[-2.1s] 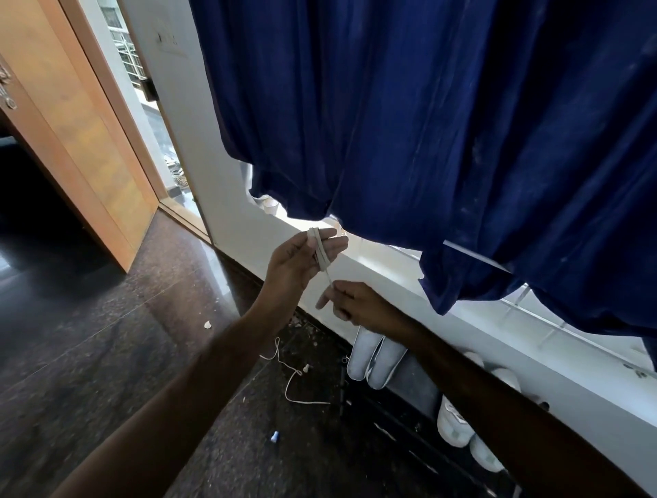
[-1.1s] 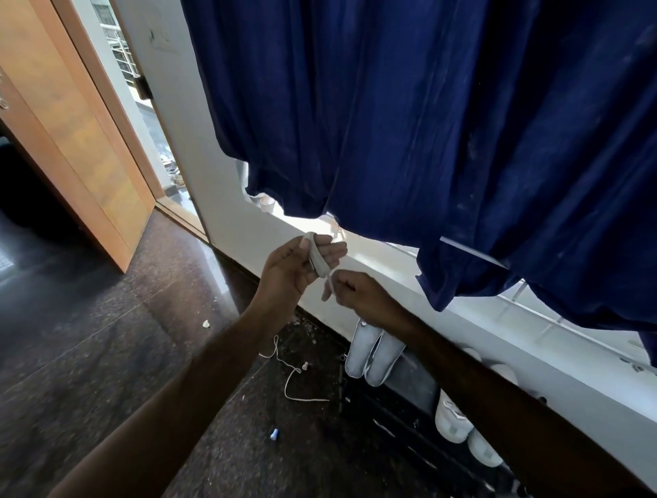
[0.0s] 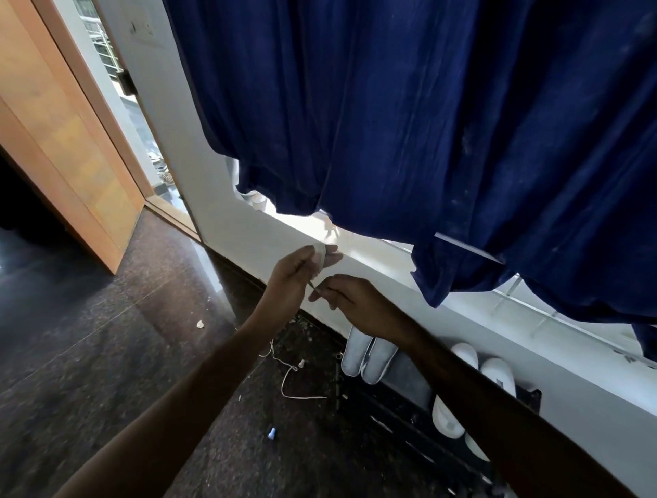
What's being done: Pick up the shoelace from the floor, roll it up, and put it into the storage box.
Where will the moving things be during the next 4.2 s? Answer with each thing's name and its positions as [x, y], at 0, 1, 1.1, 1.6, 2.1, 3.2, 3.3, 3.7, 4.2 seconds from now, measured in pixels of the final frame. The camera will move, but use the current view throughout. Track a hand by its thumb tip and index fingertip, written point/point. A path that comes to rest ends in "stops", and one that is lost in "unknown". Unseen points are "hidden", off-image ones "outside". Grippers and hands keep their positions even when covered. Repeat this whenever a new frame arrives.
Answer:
white shoelace: [318, 258] [370, 290] [393, 305] [554, 433] outside outside outside [527, 495] [528, 494]
left hand: [315, 254]/[331, 250] [369, 269]/[369, 290] [394, 286]/[391, 306] [572, 408]/[566, 428] outside outside outside [530, 494]/[523, 487] [521, 492]/[517, 477]
right hand: [324, 290]/[315, 300] [376, 288]/[368, 287] [394, 304]/[386, 303] [569, 428]/[549, 425] outside outside outside [528, 497]/outside outside

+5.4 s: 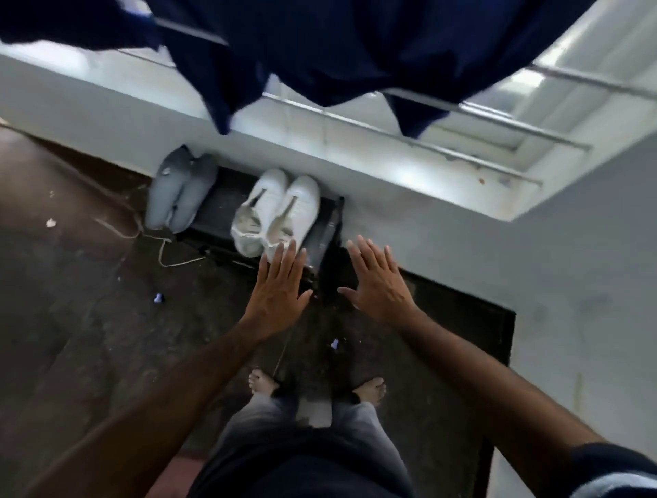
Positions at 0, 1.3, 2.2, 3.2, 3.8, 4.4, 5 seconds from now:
white shoelace: [156, 241] [156, 241] [164, 240] outside outside [73, 142] [74, 193]
left hand: [308, 297]/[299, 253] [89, 258]/[80, 245] [166, 277]/[164, 264] [6, 190]/[8, 200] outside [61, 53]/[55, 95] [146, 175]/[159, 204]
right hand: [339, 289]/[352, 242] [124, 250]/[133, 233] [189, 262]/[190, 257] [12, 195]/[19, 194] outside [102, 161]/[89, 188] [156, 138]/[143, 147]

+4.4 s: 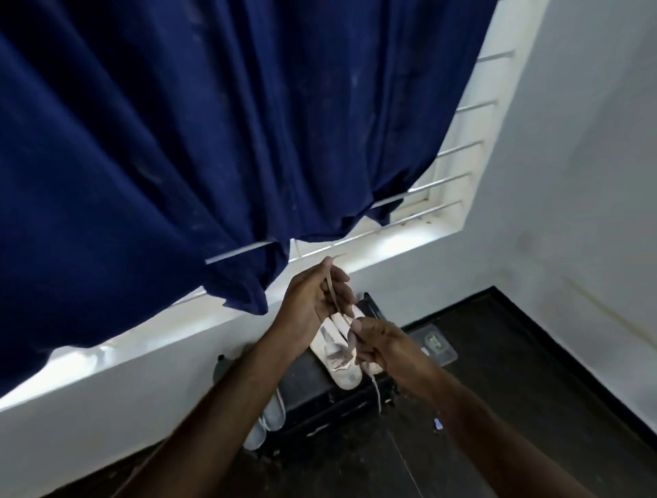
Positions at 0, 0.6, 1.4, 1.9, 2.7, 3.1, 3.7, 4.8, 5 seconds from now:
white shoelace: [344, 314] [403, 316] [427, 346] [512, 321] [520, 295] [499, 275] [495, 268] [530, 284] [516, 271]
left hand: [332, 260]/[348, 281] [390, 299]/[407, 310] [430, 310]/[445, 323] [485, 304]/[504, 319] [489, 283]/[505, 294] [471, 259]/[490, 265] [463, 257]/[483, 262] [494, 274]/[515, 287] [476, 263]/[496, 267]
right hand: [350, 320]/[353, 347] [407, 261]/[399, 274] [453, 298]/[448, 312] [516, 303]/[515, 317] [507, 265]/[509, 282] [481, 312]/[473, 327] [481, 299]/[467, 314] [518, 239]/[516, 257] [508, 261]/[499, 277]

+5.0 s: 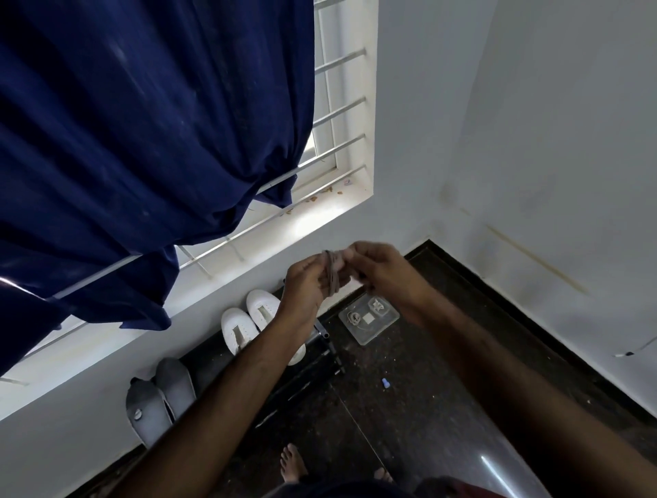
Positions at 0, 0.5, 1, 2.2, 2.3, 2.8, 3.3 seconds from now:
white shoelace: [332, 272] [342, 261] [342, 263] [346, 257] stops
left hand: [326, 255]/[345, 256] [334, 243]/[357, 241] [336, 241]/[358, 240] [335, 250]/[356, 243] [335, 247]/[354, 240] [342, 252]/[358, 241] [349, 253]/[359, 241]
right hand: [347, 251]/[339, 271] [371, 266]/[366, 265] [367, 255]/[344, 270] [354, 270]/[356, 270] [356, 272]/[356, 271] [362, 264]/[373, 252] [355, 267]/[355, 263]

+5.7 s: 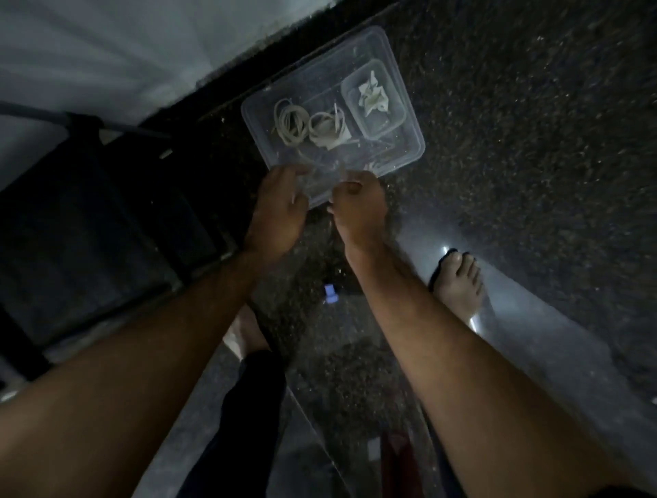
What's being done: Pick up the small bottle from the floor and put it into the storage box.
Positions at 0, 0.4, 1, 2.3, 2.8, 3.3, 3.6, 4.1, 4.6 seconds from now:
small blue bottle: [331, 294] [329, 293] [340, 309] hidden hidden outside outside [3, 361] hidden
small blue bottle: hidden hidden [71, 433] [71, 433] [71, 433] [71, 433] [71, 433] [71, 424] [13, 426]
left hand: [299, 200]/[309, 179] [305, 303]/[312, 272] [290, 343]/[290, 290] unknown
right hand: [341, 186]/[336, 175] [328, 299]/[344, 281] [340, 332]/[334, 320] unknown

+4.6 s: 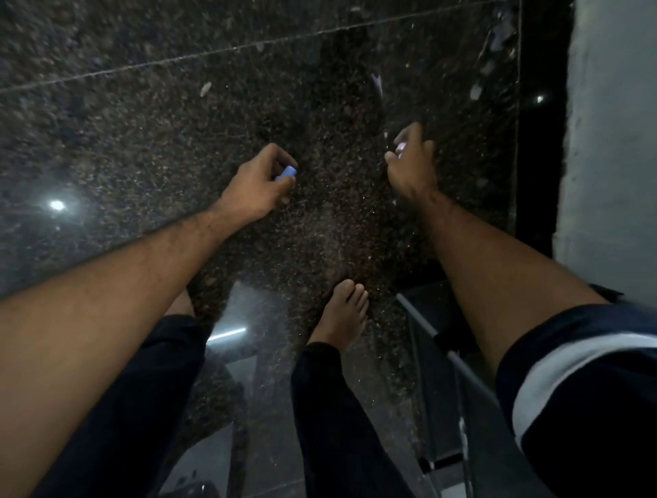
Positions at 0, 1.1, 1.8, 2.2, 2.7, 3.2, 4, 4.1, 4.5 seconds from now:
small blue bottle: [286, 174] hidden hidden hidden outside outside outside outside outside
small pink bottle: [400, 149] hidden hidden hidden outside outside outside outside outside

